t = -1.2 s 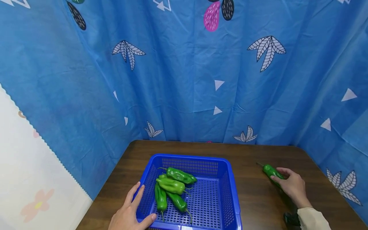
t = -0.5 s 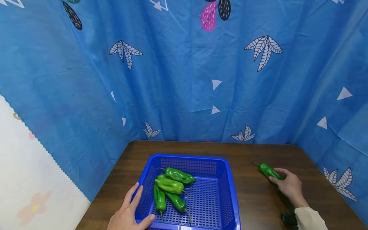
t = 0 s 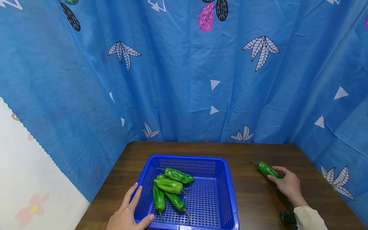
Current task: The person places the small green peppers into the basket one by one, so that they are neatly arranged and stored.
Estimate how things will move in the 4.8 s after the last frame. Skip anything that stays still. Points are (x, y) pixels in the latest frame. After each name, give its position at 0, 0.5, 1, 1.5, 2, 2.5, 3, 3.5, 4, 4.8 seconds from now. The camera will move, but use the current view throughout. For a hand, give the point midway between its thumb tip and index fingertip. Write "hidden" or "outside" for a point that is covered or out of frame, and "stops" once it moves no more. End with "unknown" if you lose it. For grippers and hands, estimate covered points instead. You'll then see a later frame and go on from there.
green pepper: (269, 171) (269, 168) (265, 163) (260, 160) (256, 157) (250, 153) (240, 148) (226, 146) (208, 147) (180, 159)
right hand: (274, 173) (274, 171) (269, 166) (263, 162) (259, 158) (254, 153) (243, 149) (228, 148) (210, 149) (180, 161)

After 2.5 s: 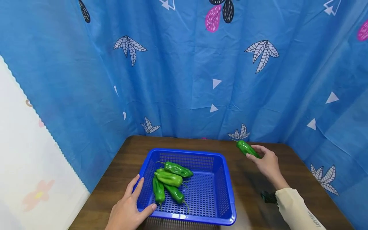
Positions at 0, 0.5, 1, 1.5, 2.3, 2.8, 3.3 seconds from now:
green pepper: (248, 149) (238, 145) (226, 143) (209, 143) (181, 152) (176, 160) (175, 168)
right hand: (251, 150) (241, 146) (228, 144) (211, 144) (181, 154) (176, 162) (174, 169)

